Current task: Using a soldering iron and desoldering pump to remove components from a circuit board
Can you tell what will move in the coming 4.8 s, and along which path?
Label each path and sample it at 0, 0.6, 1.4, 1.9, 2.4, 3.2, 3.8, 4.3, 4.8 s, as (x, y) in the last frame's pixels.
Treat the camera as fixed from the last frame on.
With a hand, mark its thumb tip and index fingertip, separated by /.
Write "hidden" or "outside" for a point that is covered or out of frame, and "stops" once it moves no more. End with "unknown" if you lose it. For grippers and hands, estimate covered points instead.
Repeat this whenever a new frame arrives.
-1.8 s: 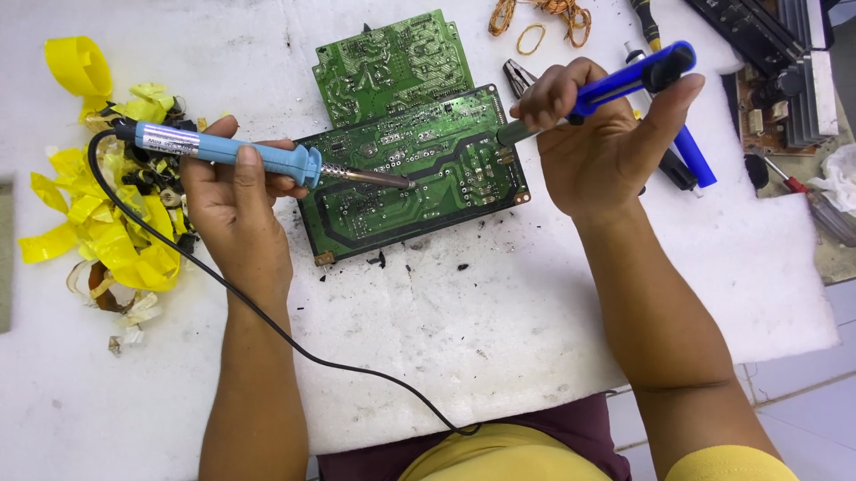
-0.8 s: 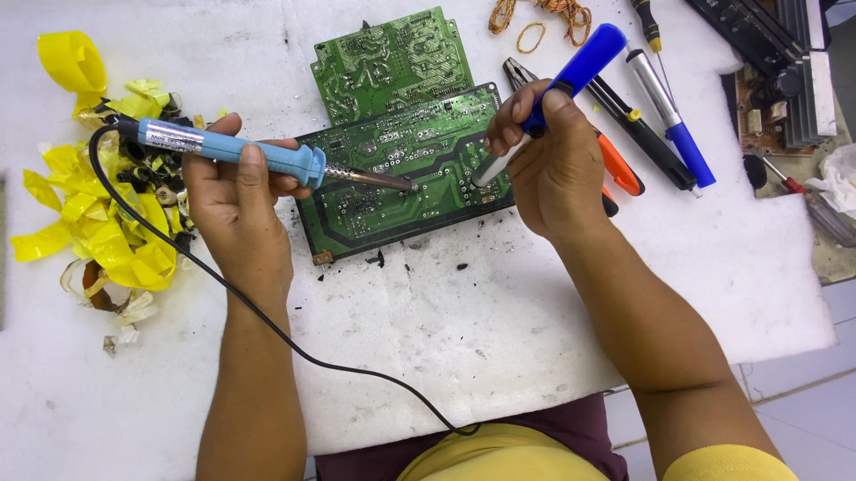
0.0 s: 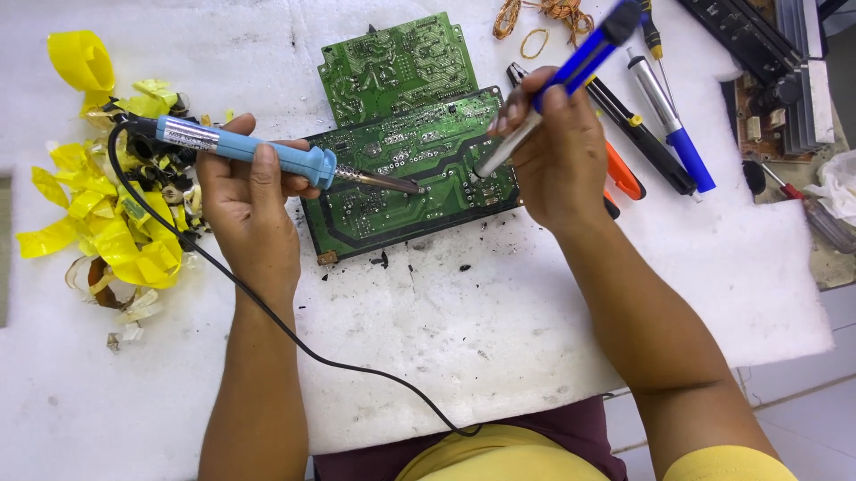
light blue soldering iron: (277, 156) (280, 156) (281, 157) (282, 157) (298, 160) (308, 159) (285, 154) (284, 153) (274, 150)
blue and silver desoldering pump: (548, 98) (571, 119) (542, 132) (513, 124) (594, 84) (577, 105) (535, 108) (517, 105) (608, 24)
left hand: (262, 149)/(252, 125) (265, 149)/(254, 124) (268, 149)/(256, 126) (269, 147)/(259, 125) (279, 149)/(272, 125) (291, 150)/(284, 129) (254, 149)/(260, 128) (251, 151)/(259, 133) (256, 147)/(251, 133)
right hand: (546, 92)/(526, 92) (612, 95)/(563, 127) (543, 122)/(526, 139) (495, 134)/(480, 115) (672, 56)/(583, 79) (586, 83)/(566, 105) (547, 93)/(516, 107) (501, 109)/(486, 93) outside/(613, 5)

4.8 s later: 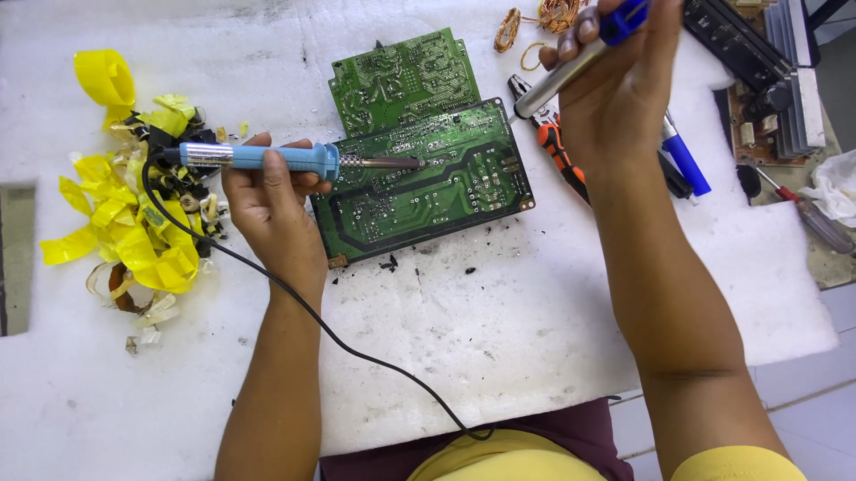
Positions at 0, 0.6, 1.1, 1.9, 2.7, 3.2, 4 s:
blue and silver desoldering pump: (602, 37) (537, 51) (510, 60) (508, 50) (539, 56) (514, 66) (520, 43)
right hand: outside/(606, 21) (577, 4)/(524, 47) (514, 36)/(497, 57) (512, 29)/(499, 10) (555, 25)/(535, 42) (520, 42)/(502, 58) (519, 34)/(514, 2)

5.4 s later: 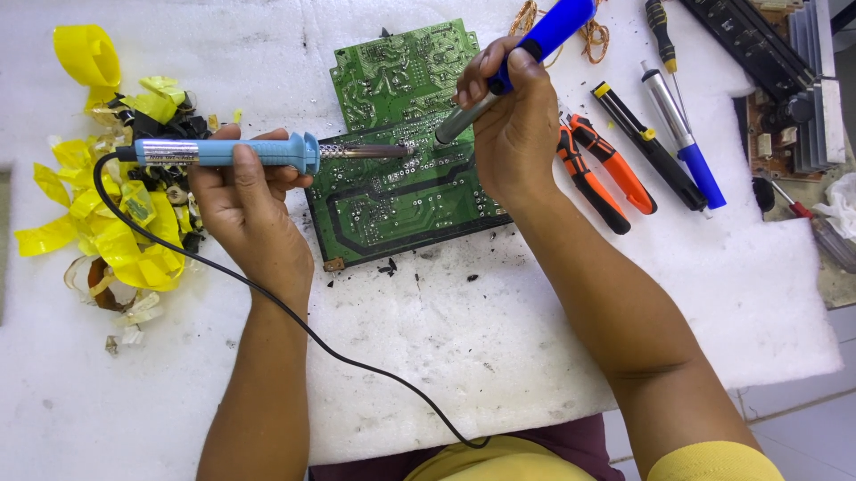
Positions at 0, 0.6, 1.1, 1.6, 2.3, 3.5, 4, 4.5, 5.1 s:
light blue soldering iron: (265, 152) (285, 161) (410, 162) (415, 79) (545, 77) (577, 99) (556, 114) stops
blue and silver desoldering pump: (508, 77) (474, 63) (412, 92) (392, 50) (349, 92) (288, 122) (297, 100) (326, 101) (354, 98)
left hand: (243, 152)/(233, 133) (276, 160)/(270, 137) (425, 177)/(424, 127) (445, 84)/(433, 54) (336, 94)/(304, 94) (247, 76)/(282, 43) (263, 85)/(286, 43) (304, 92)/(321, 52) (370, 91)/(367, 57)
right hand: (512, 56)/(494, 75) (459, 69)/(449, 46) (414, 128)/(417, 81) (416, 124)/(420, 61) (518, 76)/(509, 78) (601, 73)/(559, 90) (572, 91)/(542, 106) (580, 91)/(550, 103) (571, 88)/(542, 102)

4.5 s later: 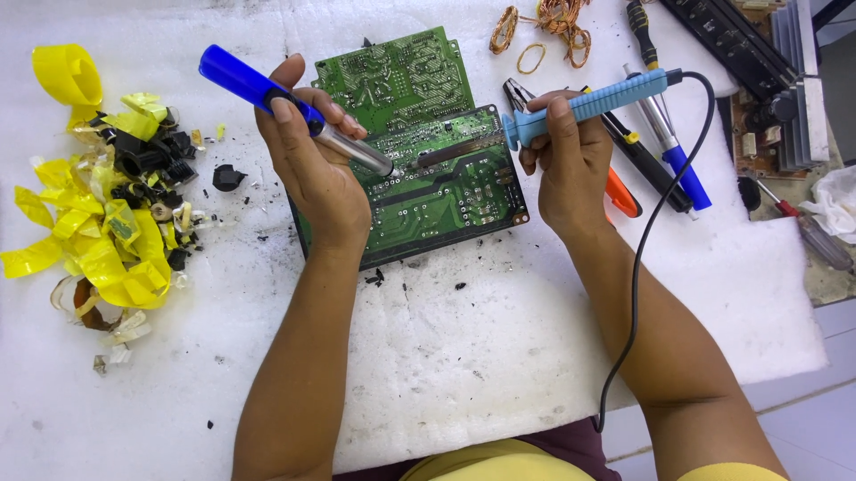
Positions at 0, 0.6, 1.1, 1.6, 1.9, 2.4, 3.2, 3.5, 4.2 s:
blue and silver desoldering pump: (305, 118) (332, 115) (280, 138) (288, 127) (304, 124) (346, 114) (262, 132) (258, 131) (320, 114)
left hand: (281, 110)/(299, 68) (347, 107)/(344, 74) (240, 103)/(288, 84) (264, 113)/(268, 72) (285, 113)/(289, 72) (366, 110)/(351, 67) (234, 106)/(233, 61) (232, 121)/(234, 81) (342, 105)/(315, 68)

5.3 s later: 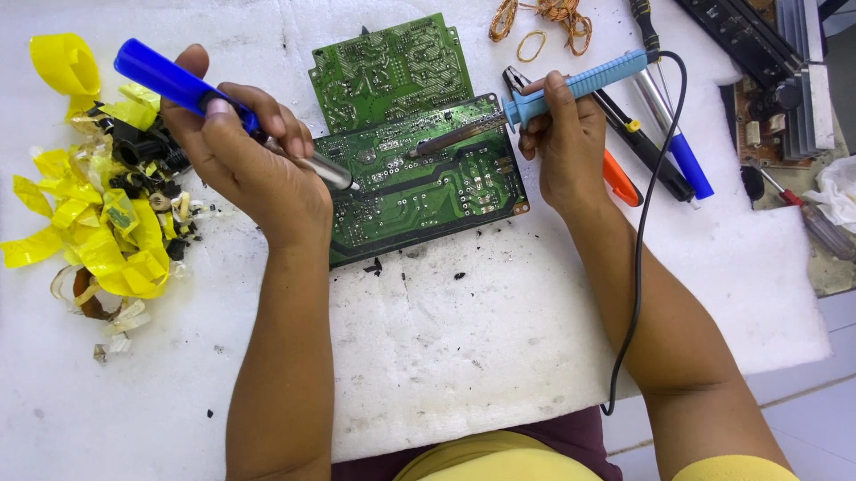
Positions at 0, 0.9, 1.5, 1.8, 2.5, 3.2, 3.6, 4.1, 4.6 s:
blue and silver desoldering pump: (243, 120) (313, 90) (289, 107) (275, 137) (273, 110) (342, 93) (323, 115) (268, 117) (270, 103)
left hand: (222, 105)/(203, 56) (333, 81)/(302, 29) (258, 94)/(328, 90) (219, 99)/(309, 150) (253, 96)/(283, 73) (368, 95)/(350, 44) (271, 133)/(353, 108) (261, 101)/(257, 47) (280, 101)/(263, 49)
right hand: (554, 77)/(524, 97) (540, 86)/(512, 106) stops

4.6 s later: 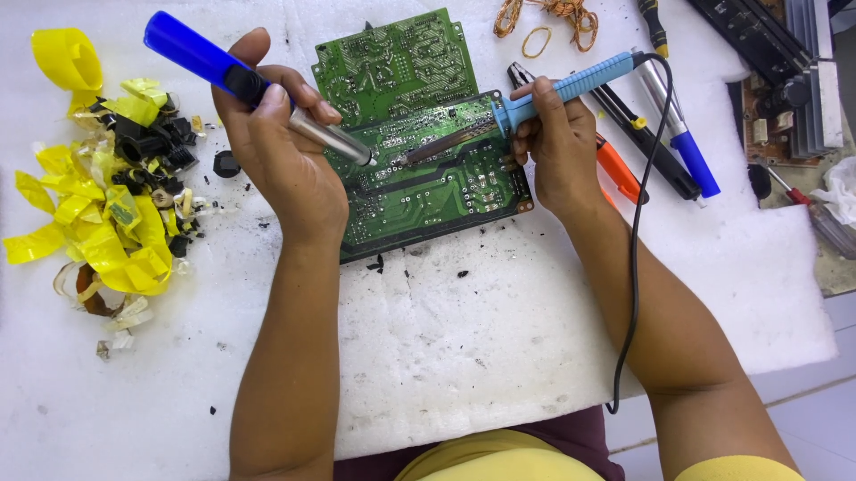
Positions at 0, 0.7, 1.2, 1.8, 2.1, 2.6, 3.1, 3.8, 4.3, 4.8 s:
light blue soldering iron: (528, 107) (534, 108) (538, 103) (545, 100) stops
blue and silver desoldering pump: (272, 99) (286, 93) (292, 94) (333, 92) (320, 102) (284, 116) (280, 107) (312, 101) (355, 104) (280, 120)
left hand: (282, 97)/(265, 44) (301, 89)/(288, 42) (301, 88)/(291, 43) (356, 90)/(336, 40) (308, 89)/(333, 61) (266, 92)/(271, 44) (265, 96)/(257, 49) (332, 90)/(303, 52) (385, 97)/(365, 52) (250, 84)/(280, 52)
right hand: (542, 82)/(513, 101) (554, 82)/(518, 100) (552, 81)/(521, 100) (563, 75)/(530, 95) stops

